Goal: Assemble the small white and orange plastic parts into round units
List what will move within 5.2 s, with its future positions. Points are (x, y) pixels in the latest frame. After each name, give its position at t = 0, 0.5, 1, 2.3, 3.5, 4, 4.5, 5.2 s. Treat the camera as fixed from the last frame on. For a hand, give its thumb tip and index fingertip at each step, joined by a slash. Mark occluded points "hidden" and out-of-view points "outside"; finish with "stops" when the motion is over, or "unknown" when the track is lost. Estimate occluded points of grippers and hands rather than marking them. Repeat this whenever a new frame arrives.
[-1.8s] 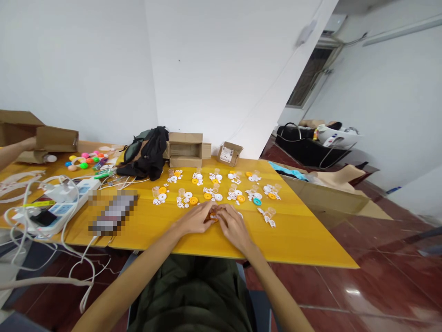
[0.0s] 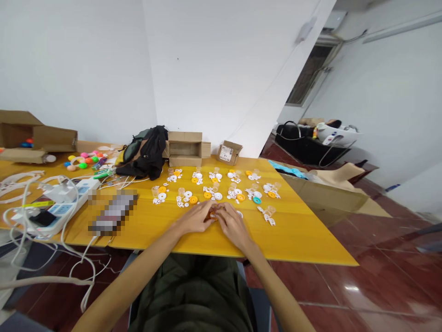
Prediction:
white round plastic cap: (239, 215) (239, 215) (239, 215) (237, 214) (234, 216) (235, 217) (223, 213) (225, 212)
right hand: (218, 214)/(210, 215) (219, 214)/(213, 217) (216, 214)/(211, 217) (242, 215)/(238, 211) (251, 215)/(247, 211) (234, 219)/(228, 214) (222, 214)/(224, 220) (225, 214)/(226, 217)

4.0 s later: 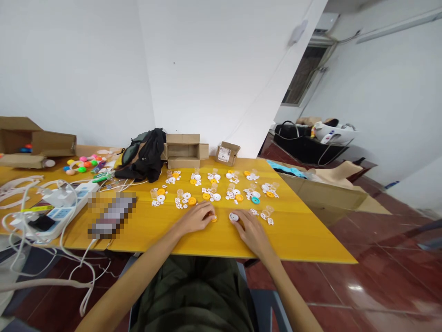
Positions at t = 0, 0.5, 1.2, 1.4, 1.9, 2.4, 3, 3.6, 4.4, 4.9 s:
white round plastic cap: (234, 218) (223, 214) (225, 213) (224, 212) (220, 213) (215, 214) stops
left hand: (212, 216)/(213, 220) (210, 221)/(216, 215) (211, 221)/(218, 210) (212, 223)/(218, 209) (213, 221)/(219, 208) (213, 221)/(219, 206) (213, 221)/(218, 205) (213, 221)/(218, 207) (212, 221)/(219, 212) (212, 219)/(218, 214)
right hand: (233, 220)/(228, 215) (221, 215)/(223, 221) (224, 215)/(225, 218) (225, 214)/(225, 217) (221, 215)/(220, 219) (217, 217)/(211, 219) (217, 219)/(208, 217) (218, 220)/(207, 217) (218, 219)/(209, 219) (218, 220)/(214, 216)

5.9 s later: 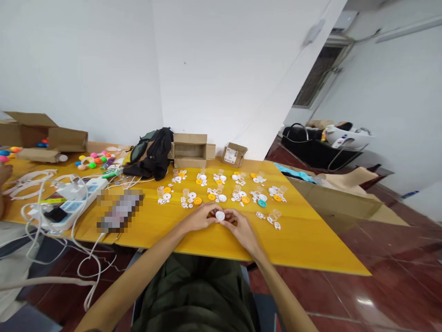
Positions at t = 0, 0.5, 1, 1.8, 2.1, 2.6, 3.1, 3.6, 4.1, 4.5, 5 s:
white round plastic cap: (220, 216) (219, 211) (219, 208) (222, 212) (226, 212) (232, 212) (233, 211) (233, 211) (233, 211) hidden hidden
left hand: (219, 221)/(223, 216) (220, 214)/(222, 212) (220, 209)/(219, 212) (221, 214)/(223, 214) (219, 215)/(225, 210) (217, 217)/(223, 221) (219, 214)/(219, 219) (221, 215)/(219, 219) (220, 217)/(219, 220) stops
right hand: (219, 220)/(220, 215) (221, 220)/(220, 215) (221, 220)/(221, 216) (223, 216)/(223, 210) (229, 213)/(227, 218) (233, 215)/(228, 216) (221, 220)/(218, 216) stops

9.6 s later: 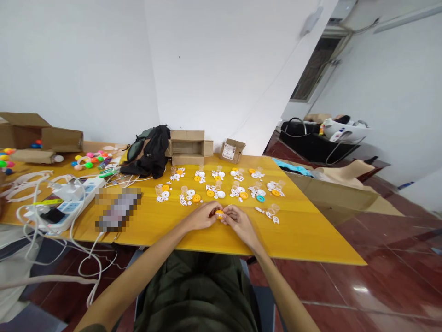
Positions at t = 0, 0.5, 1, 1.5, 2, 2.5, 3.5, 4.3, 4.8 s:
white round plastic cap: hidden hidden (230, 209) (230, 208) (225, 208) (222, 208) (220, 212) stops
right hand: (220, 215)/(222, 214) (219, 213)/(221, 213) (228, 207)/(227, 210) (228, 209)/(225, 210) (226, 204)/(225, 211) (224, 208)/(223, 211) (218, 213)/(217, 216) stops

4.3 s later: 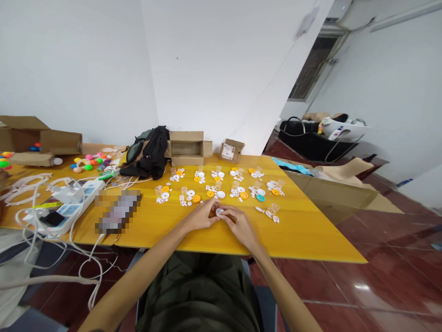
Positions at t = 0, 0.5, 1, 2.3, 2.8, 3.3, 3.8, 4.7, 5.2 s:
right hand: (219, 215)/(217, 218) (219, 214)/(216, 217) (219, 214)/(216, 217) (223, 214)/(215, 213) (223, 214)/(215, 214) (223, 213)/(215, 213) (222, 214)/(214, 212) (220, 210)/(218, 207) (222, 210)/(218, 206)

